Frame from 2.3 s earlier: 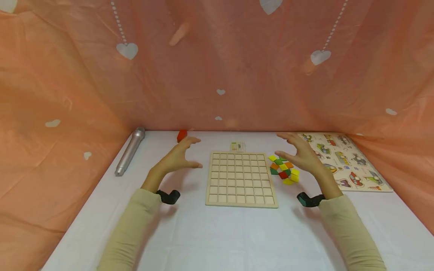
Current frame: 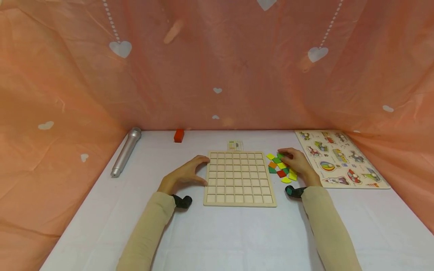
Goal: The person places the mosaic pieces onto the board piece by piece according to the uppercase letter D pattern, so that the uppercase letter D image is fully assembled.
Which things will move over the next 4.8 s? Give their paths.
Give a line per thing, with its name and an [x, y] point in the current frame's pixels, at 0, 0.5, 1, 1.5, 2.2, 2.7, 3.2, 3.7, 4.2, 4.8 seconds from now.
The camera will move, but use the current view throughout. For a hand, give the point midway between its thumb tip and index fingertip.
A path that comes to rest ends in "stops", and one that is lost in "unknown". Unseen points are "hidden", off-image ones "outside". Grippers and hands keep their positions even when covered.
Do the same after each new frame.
light green square tile: [280, 156] [280, 157] [281, 156] [252, 147] [221, 158] [222, 160] stops
right hand: [278, 155] [278, 156] [276, 155] [248, 147] [217, 159] [216, 160] [218, 160] [224, 156] [267, 149] [272, 158]

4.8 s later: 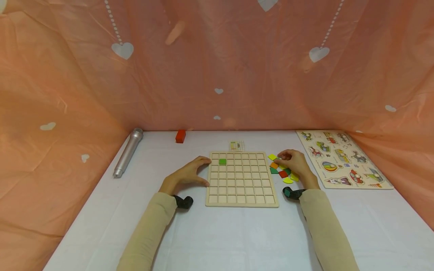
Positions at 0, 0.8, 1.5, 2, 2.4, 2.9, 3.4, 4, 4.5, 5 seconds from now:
light green square tile: [278, 160] [278, 159] [265, 147] [234, 155] [231, 159] stops
right hand: [274, 159] [276, 159] [261, 148] [231, 156] [227, 161] [226, 162] [234, 155] [267, 152] [268, 157] [262, 153]

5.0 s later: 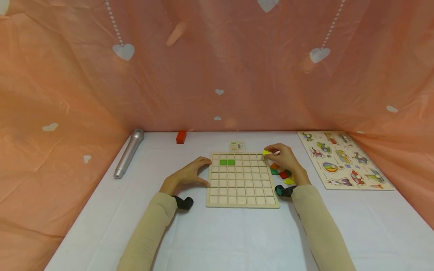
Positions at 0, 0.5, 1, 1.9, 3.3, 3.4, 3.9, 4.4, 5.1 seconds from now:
yellow quarter-circle tile: [267, 153] [245, 154] [239, 161] stops
dark green quarter-circle tile: [275, 172] [275, 172] [275, 172] [275, 172] [275, 172] [275, 172] [275, 172] [275, 172] [255, 164]
right hand: [262, 153] [242, 155] [235, 162] [240, 158] [287, 183] [287, 182] [274, 173] [272, 173] [251, 166]

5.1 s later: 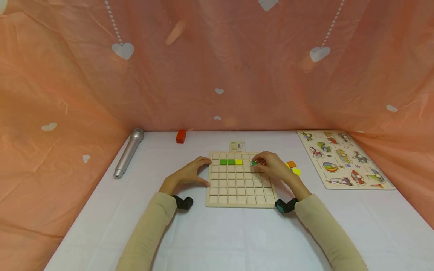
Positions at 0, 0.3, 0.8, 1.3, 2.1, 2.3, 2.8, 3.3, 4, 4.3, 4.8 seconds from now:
dark green quarter-circle tile: [255, 163] [247, 165] [247, 168] stops
red square tile: hidden hidden hidden hidden [284, 174] [283, 174] [280, 170] [255, 170] [247, 174] stops
right hand: [251, 165] [243, 167] [243, 168] [250, 164] [280, 174] [279, 175] [276, 171] [251, 171] [242, 176] stops

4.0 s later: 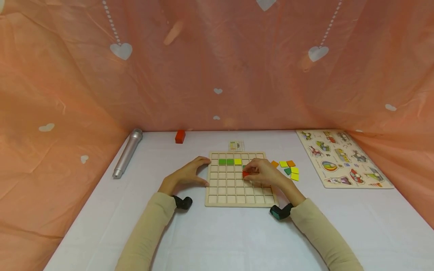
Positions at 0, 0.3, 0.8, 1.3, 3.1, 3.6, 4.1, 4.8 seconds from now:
dark green quarter-circle tile: [288, 171] [288, 171] [288, 171] hidden [275, 168] [246, 175] [247, 179] [247, 182]
right hand: [241, 175] [243, 175] [243, 176] [257, 170] [272, 169] [242, 176] [242, 180] [244, 182]

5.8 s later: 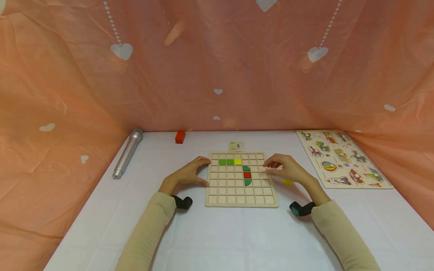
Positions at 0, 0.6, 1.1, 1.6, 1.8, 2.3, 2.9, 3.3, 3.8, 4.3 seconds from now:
yellow quarter-circle tile: [288, 182] [288, 181] [286, 180] [279, 176] [264, 174] [241, 184] [239, 190] stops
right hand: [263, 170] [285, 181] [281, 181] [275, 177] [260, 175] [235, 186] [234, 191] [235, 191] [255, 170] [270, 163]

